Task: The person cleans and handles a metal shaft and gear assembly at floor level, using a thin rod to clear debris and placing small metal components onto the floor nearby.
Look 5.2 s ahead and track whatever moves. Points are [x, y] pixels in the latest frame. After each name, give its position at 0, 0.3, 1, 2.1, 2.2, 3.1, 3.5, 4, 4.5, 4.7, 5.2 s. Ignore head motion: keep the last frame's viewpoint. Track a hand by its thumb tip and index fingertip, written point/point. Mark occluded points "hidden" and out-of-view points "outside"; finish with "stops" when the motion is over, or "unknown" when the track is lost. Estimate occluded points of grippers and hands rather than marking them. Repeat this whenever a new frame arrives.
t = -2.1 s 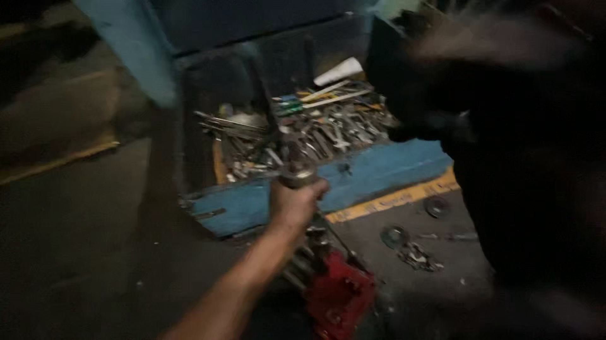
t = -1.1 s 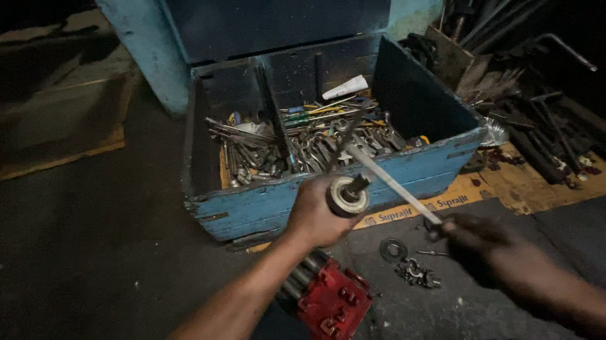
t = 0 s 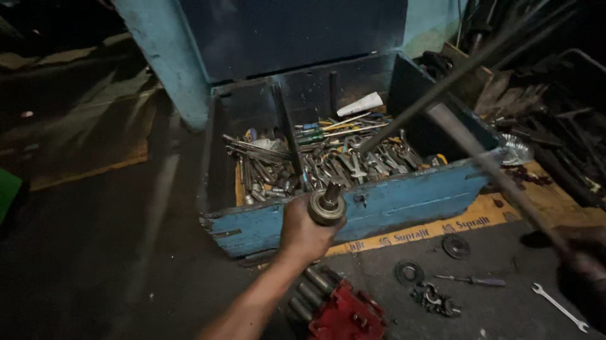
T-handle socket wrench: [483, 159] [434, 197] [454, 164] [459, 162] [419, 196] [457, 157] [463, 147] [428, 188] [420, 194] [415, 196] [462, 161]
right hand: [553, 251]/[536, 249] [518, 249]/[503, 247] [520, 249]/[507, 246] [519, 244]/[509, 242] [509, 249]/[498, 247] [501, 238]/[491, 239] [518, 235]/[500, 229] [504, 242]/[496, 241] [497, 245]/[477, 235] [500, 251]/[488, 238] [513, 245]/[497, 233]

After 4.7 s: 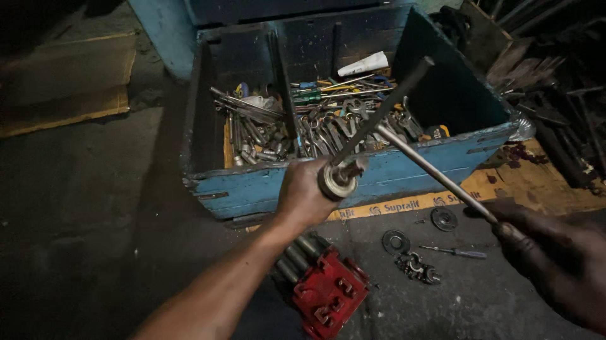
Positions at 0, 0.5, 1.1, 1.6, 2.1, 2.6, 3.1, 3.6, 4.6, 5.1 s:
metal shaft with bearing: [337, 180] [339, 179] [330, 172] [328, 170] [327, 167] [328, 167] [330, 167] [333, 167] [345, 177] [344, 181]
T-handle socket wrench: [426, 165] [486, 131] [440, 132] [406, 164] [432, 159] [462, 125] [562, 120] [542, 112] [451, 145] [428, 165]
left hand: [351, 187]/[345, 178] [353, 184]/[352, 169] [346, 176]/[337, 167] [344, 175]/[338, 163] [346, 175]/[337, 163] [348, 174]/[340, 161] [350, 174]/[342, 165] [354, 176]/[346, 167] [362, 185]/[358, 170] [362, 188]/[358, 168]
right hand: [513, 231]/[499, 216] [527, 225]/[509, 212] [506, 218]/[493, 206] [494, 219]/[480, 201] [512, 227]/[497, 213] [539, 221]/[517, 207] [575, 207]/[549, 201] [555, 211]/[533, 193] [537, 222]/[522, 213] [518, 231]/[503, 217]

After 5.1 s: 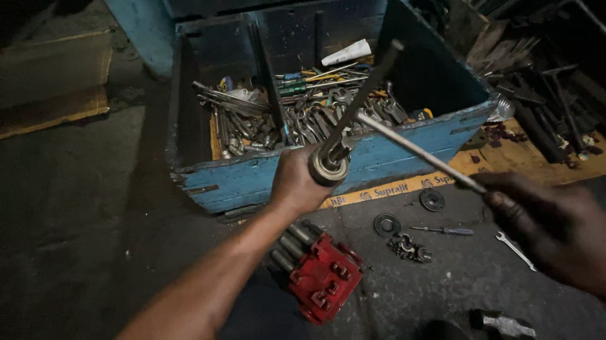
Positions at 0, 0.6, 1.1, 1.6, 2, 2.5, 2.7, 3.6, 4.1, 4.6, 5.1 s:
metal shaft with bearing: [329, 167] [326, 165] [325, 167] [324, 165] [323, 161] [315, 158] [317, 157] [310, 154] [309, 153] [311, 155] [311, 158]
T-handle socket wrench: [409, 146] [457, 100] [412, 146] [441, 110] [471, 85] [414, 142] [443, 111] [477, 89] [511, 79] [456, 108] [403, 156]
left hand: [346, 172]/[341, 154] [345, 174]/[339, 155] [344, 176]/[336, 160] [343, 179]/[335, 159] [342, 173]/[333, 156] [338, 170]/[327, 161] [339, 170]/[325, 156] [333, 163]/[323, 154] [332, 164]/[323, 152] [333, 165]/[325, 157] [333, 168]/[324, 158]
right hand: [494, 204]/[480, 192] [521, 187]/[502, 166] [499, 200]/[484, 189] [507, 192]/[489, 182] [520, 179]/[504, 168] [497, 196]/[483, 189] [512, 197]/[494, 197] [537, 182]/[514, 176] [546, 174]/[517, 172] [535, 187]/[512, 182] [501, 209]/[483, 193]

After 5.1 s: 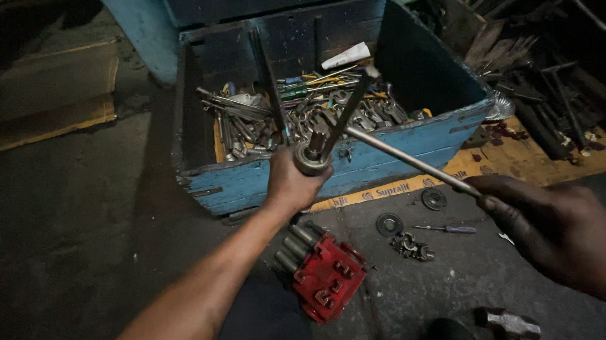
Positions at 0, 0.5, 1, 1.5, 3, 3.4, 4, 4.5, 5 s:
metal shaft with bearing: [311, 161] [309, 162] [316, 162] [326, 169] [325, 166] [321, 165] [318, 162] stops
T-handle socket wrench: [400, 156] [392, 167] [428, 133] [393, 158] [406, 143] [410, 139] [452, 94] [413, 147] [451, 98]
left hand: [332, 169]/[323, 160] [331, 172]/[321, 163] [336, 170]/[326, 160] [343, 178]/[336, 163] [344, 176]/[336, 161] [341, 176]/[332, 162] [339, 173]/[330, 162] [338, 175]/[329, 164] [335, 172]/[325, 160]
right hand: [496, 205]/[478, 190] [486, 220]/[472, 205] [506, 198]/[487, 176] [494, 206]/[476, 185] [500, 202]/[479, 186] [496, 201]/[479, 188] [522, 179]/[500, 167] [501, 201]/[484, 196] [529, 183]/[502, 174]

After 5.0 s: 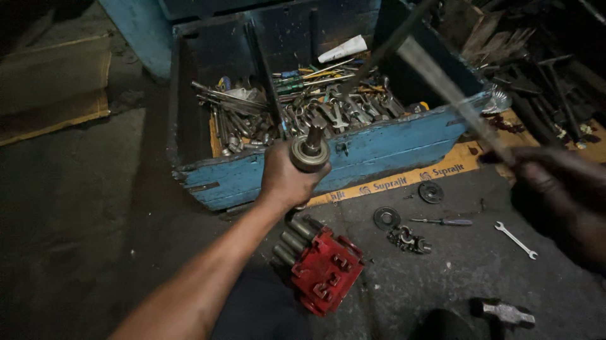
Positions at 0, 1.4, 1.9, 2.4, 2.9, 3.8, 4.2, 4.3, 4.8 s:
metal shaft with bearing: [309, 157] [277, 145] [294, 149] [294, 151] [300, 155] [305, 156] [309, 157] [310, 157] [313, 161]
T-handle socket wrench: [445, 90] [482, 128] [466, 73] [404, 136] [387, 148] [407, 126] [420, 109] [415, 121] [397, 142]
left hand: [330, 165]/[319, 154] [272, 109]/[281, 120] [319, 147]/[307, 151] [318, 153]/[303, 147] [318, 154]/[302, 152] [322, 158]/[311, 154] [325, 162]/[315, 155] [326, 163]/[317, 155] [328, 168]/[316, 158]
right hand: [521, 173]/[495, 165] [483, 194]/[467, 198] [492, 166]/[473, 184] [489, 192]/[486, 204] [478, 198]/[480, 212] [492, 190]/[488, 200] [503, 182]/[500, 189] [499, 175]/[493, 180] [486, 188]/[490, 199]

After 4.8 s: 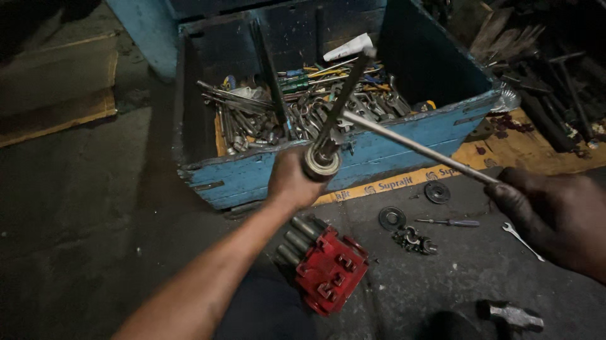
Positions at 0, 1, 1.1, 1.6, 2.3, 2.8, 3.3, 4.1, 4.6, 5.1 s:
metal shaft with bearing: [321, 162] [314, 157] [315, 158] [313, 158] [304, 158] [304, 157] [312, 155] [323, 161] stops
T-handle socket wrench: [407, 144] [455, 82] [409, 136] [421, 125] [403, 143] [418, 124] [456, 101] [400, 139] [446, 93] [471, 80]
left hand: [336, 169]/[324, 159] [339, 158]/[328, 156] [339, 160]/[328, 156] [337, 161]/[325, 156] [330, 158]/[314, 150] [330, 158]/[315, 152] [336, 158]/[322, 154] [343, 167]/[330, 163] stops
right hand: [501, 193]/[505, 203] [521, 177]/[513, 196] [505, 191]/[501, 201] [510, 192]/[516, 216] [503, 200]/[508, 220] [504, 196]/[507, 215] [532, 191]/[518, 202] [499, 200]/[502, 202] [516, 180]/[511, 191] [530, 166]/[518, 181]

